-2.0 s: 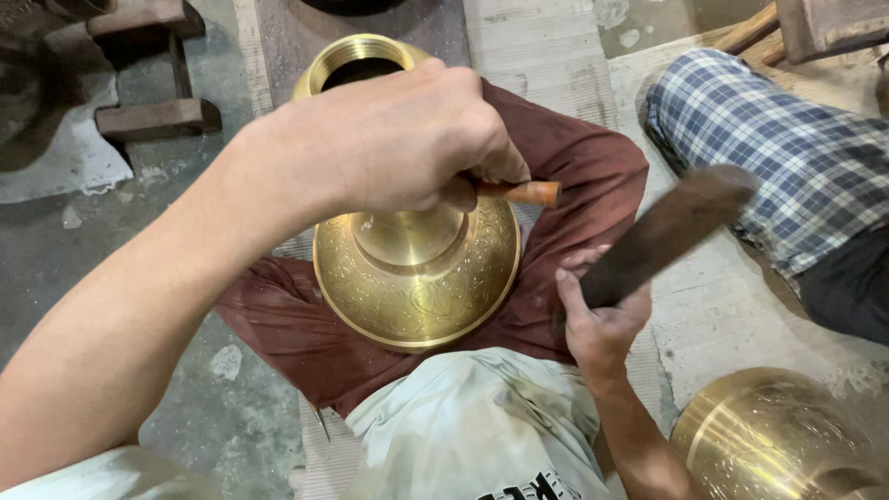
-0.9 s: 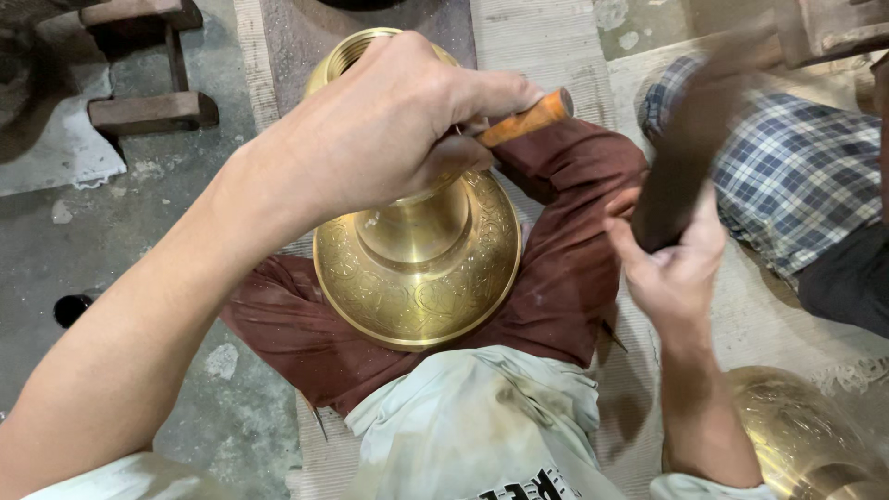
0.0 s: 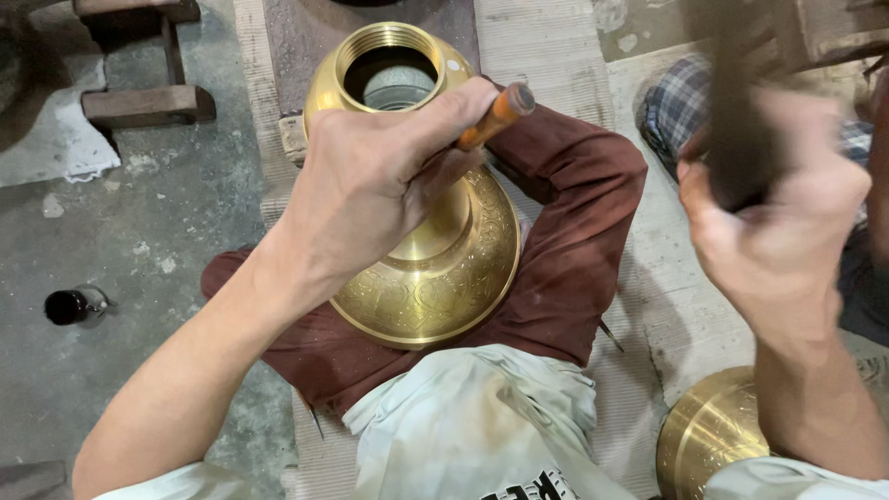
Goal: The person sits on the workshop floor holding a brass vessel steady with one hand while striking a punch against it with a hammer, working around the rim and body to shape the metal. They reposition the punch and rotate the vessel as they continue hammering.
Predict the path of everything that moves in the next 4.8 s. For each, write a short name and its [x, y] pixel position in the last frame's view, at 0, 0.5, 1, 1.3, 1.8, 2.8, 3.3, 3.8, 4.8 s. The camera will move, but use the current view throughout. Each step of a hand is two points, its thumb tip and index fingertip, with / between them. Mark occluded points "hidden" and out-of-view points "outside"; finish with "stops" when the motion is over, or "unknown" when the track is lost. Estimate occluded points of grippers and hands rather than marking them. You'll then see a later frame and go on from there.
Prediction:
orange-handled punch: [493, 119] [488, 131] [513, 114] [519, 118] [515, 127] [462, 138] [419, 137] [433, 141] [530, 164]
dark wooden mallet stick: [736, 111] [810, 161] [583, 170] [686, 135] [776, 123] [639, 113] [613, 119] [841, 69] [783, 241]
left hand: [473, 152]/[488, 97] [472, 154]/[488, 103] [482, 164]/[524, 94] [485, 165]/[535, 102] [473, 169]/[533, 109] [467, 156]/[455, 98] [442, 145]/[408, 119] [443, 151]/[429, 129] [484, 170]/[553, 141]
right hand: [708, 155]/[739, 119] [710, 172]/[730, 143] [600, 220]/[611, 165] [605, 207]/[647, 179] [657, 185]/[721, 147] [788, 187]/[753, 123] [728, 179]/[691, 85] [800, 127]/[746, 82] [650, 250]/[698, 230]

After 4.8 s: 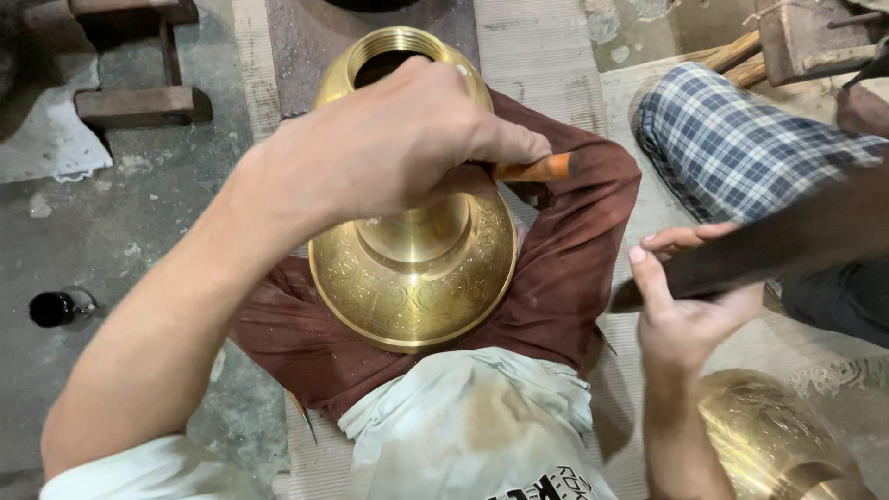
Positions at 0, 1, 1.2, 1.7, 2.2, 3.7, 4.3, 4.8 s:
orange-handled punch: [529, 169] [539, 136] [544, 148] [546, 157] [515, 129] [546, 218] [545, 215] [524, 120]
dark wooden mallet stick: [771, 247] [555, 222] [724, 197] [644, 232] [671, 179] [667, 287] [639, 263] [583, 216]
left hand: [483, 174]/[552, 147] [504, 163]/[573, 111] [504, 169]/[582, 124] [496, 166]/[566, 138] [475, 176]/[515, 93] [518, 205]/[563, 208] [476, 206]/[539, 200] [495, 170]/[540, 93]
right hand: [643, 254]/[689, 236] [558, 263]/[581, 230] [599, 245]/[644, 220] [607, 254]/[633, 233] [626, 225]/[664, 195] [625, 274]/[647, 270] [619, 270]/[648, 262] [600, 260]/[615, 221]

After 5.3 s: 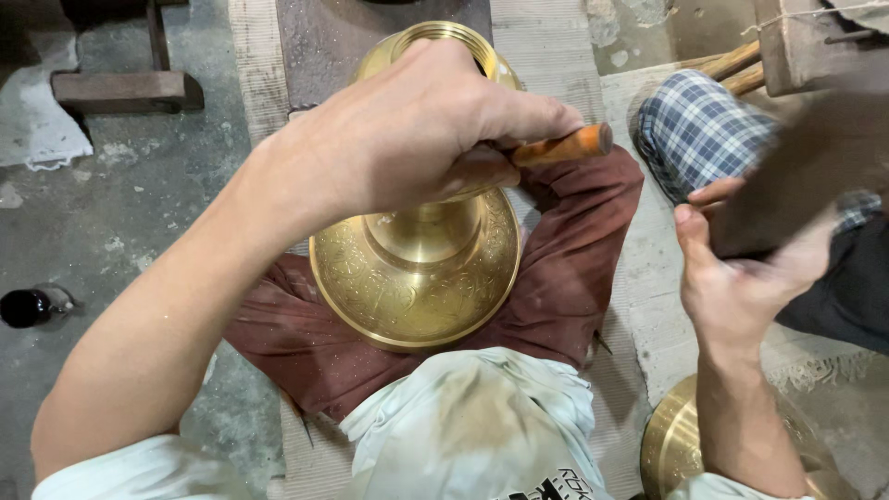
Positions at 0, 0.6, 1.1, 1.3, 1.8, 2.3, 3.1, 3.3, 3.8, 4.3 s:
orange-handled punch: [558, 147] [539, 135] [524, 142] [523, 145] [509, 117] [539, 136] [543, 137] [537, 133] [475, 126] [468, 131]
dark wooden mallet stick: [799, 174] [668, 139] [669, 131] [817, 124] [800, 127] [720, 175] [819, 138] [836, 184] [753, 99] [677, 20]
left hand: [502, 180]/[571, 124] [495, 166]/[548, 109] [499, 176]/[521, 125] [495, 178]/[524, 124] [497, 164]/[523, 96] [502, 173]/[558, 111] [502, 170]/[553, 116] [499, 164]/[534, 107] [474, 158]/[474, 110] [482, 151]/[466, 108]
right hand: [689, 213]/[744, 191] [712, 207]/[728, 162] [727, 174]/[743, 136] [746, 170]/[783, 139] [701, 209]/[739, 182] [644, 215]/[690, 185] [726, 189]/[777, 153] [753, 185]/[800, 132] [770, 165]/[819, 96] [762, 158]/[790, 71]

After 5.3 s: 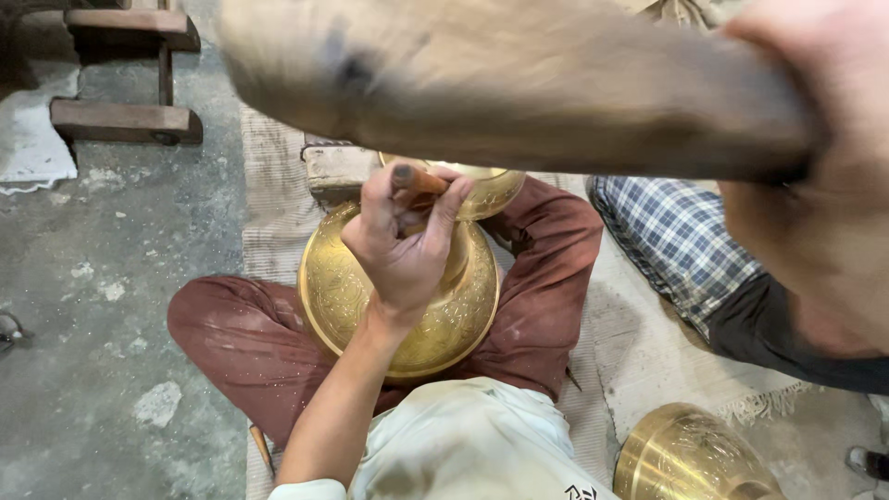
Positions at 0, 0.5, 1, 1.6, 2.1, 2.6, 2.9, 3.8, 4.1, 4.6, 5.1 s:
orange-handled punch: [420, 182] [455, 156] [484, 149] [512, 178] [526, 220] [531, 174] [537, 180] [542, 207] [515, 180] [529, 190] [536, 224]
dark wooden mallet stick: [528, 90] [617, 55] [740, 93] [770, 179] [635, 300] [565, 256] [643, 253] [592, 264] [569, 251] [702, 223] [749, 290]
left hand: [460, 178]/[421, 158] [474, 171]/[453, 124] [486, 183]/[485, 124] [489, 203]/[526, 163] [479, 216]/[543, 209] [501, 207]/[566, 148] [503, 208]/[571, 158] [522, 215]/[579, 201] [491, 211]/[539, 155] [502, 210]/[554, 174] [511, 227]/[557, 218]
right hand: [723, 134]/[677, 78] [763, 151]/[716, 72] [737, 202]/[734, 108] [685, 228]/[708, 207] [614, 285]/[626, 273] [560, 307]/[579, 263] [582, 272]/[618, 251] [596, 305]/[608, 266] [568, 303]/[585, 262] [659, 262]/[703, 230] [644, 286]/[695, 269]

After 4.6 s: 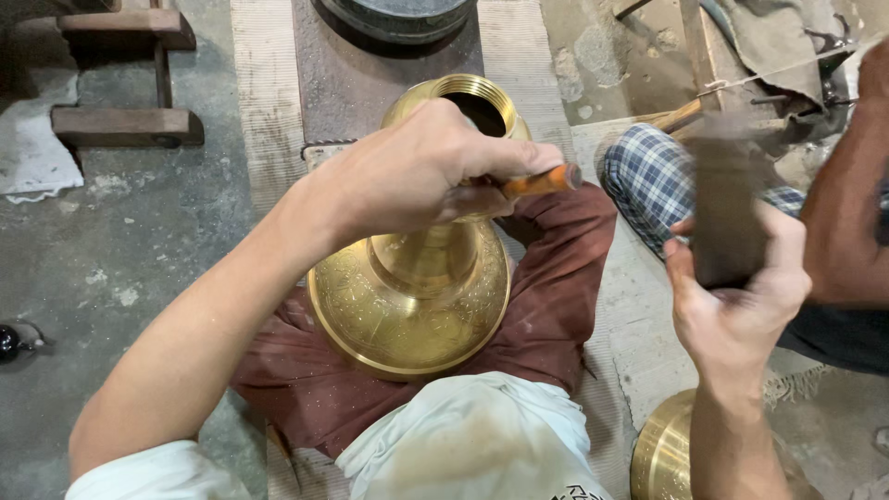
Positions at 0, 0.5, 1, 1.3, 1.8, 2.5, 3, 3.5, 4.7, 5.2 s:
orange-handled punch: [539, 182] [547, 218] [545, 239] [538, 244] [536, 248] [528, 247] [344, 13] [346, 20] [531, 127] [522, 141]
dark wooden mallet stick: [725, 208] [777, 279] [734, 310] [616, 278] [666, 331] [704, 355] [668, 224] [538, 168] [586, 246] [528, 225]
left hand: [511, 203]/[565, 165] [520, 221]/[568, 211] [525, 231]/[571, 223] [498, 229]/[557, 235] [496, 239]/[552, 241] [493, 239]/[544, 238] [404, 15]/outside outside [519, 172]/[529, 109] [501, 185]/[536, 120]
right hand: [678, 250]/[726, 216] [662, 275]/[718, 256] [635, 279]/[663, 275] [621, 285]/[637, 273] [635, 279]/[645, 280] [651, 276]/[697, 294] [567, 256]/[593, 237] [458, 222]/[508, 192] [528, 264]/[535, 263] [527, 278]/[542, 257]

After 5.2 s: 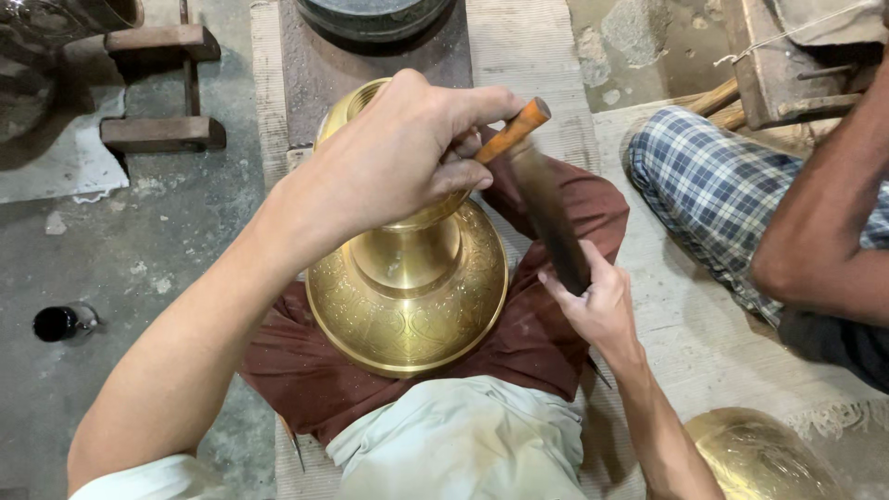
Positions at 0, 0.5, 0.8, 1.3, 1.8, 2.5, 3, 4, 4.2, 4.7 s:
orange-handled punch: [508, 133] [514, 147] [507, 140] [487, 148] [474, 165] [505, 156] [511, 164] [491, 157] [468, 165] [417, 163]
dark wooden mallet stick: [549, 219] [690, 148] [672, 162] [661, 148] [633, 164] [583, 205] [628, 199] [714, 136] [676, 136] [592, 155]
left hand: [490, 180]/[522, 110] [485, 186]/[527, 130] [486, 182]/[510, 124] [477, 187]/[491, 130] [473, 189]/[480, 139] [486, 199]/[532, 133] [482, 203]/[533, 146] [470, 192]/[495, 121] [462, 189]/[463, 138] [437, 177]/[406, 137]
right hand: [546, 275]/[564, 253] [638, 229]/[667, 224] [664, 235]/[693, 190] [703, 216]/[732, 181] [710, 206]/[704, 172] [588, 273]/[604, 241] [633, 257]/[662, 237] [692, 206]/[725, 182] [714, 216]/[718, 185] [707, 222]/[701, 170]

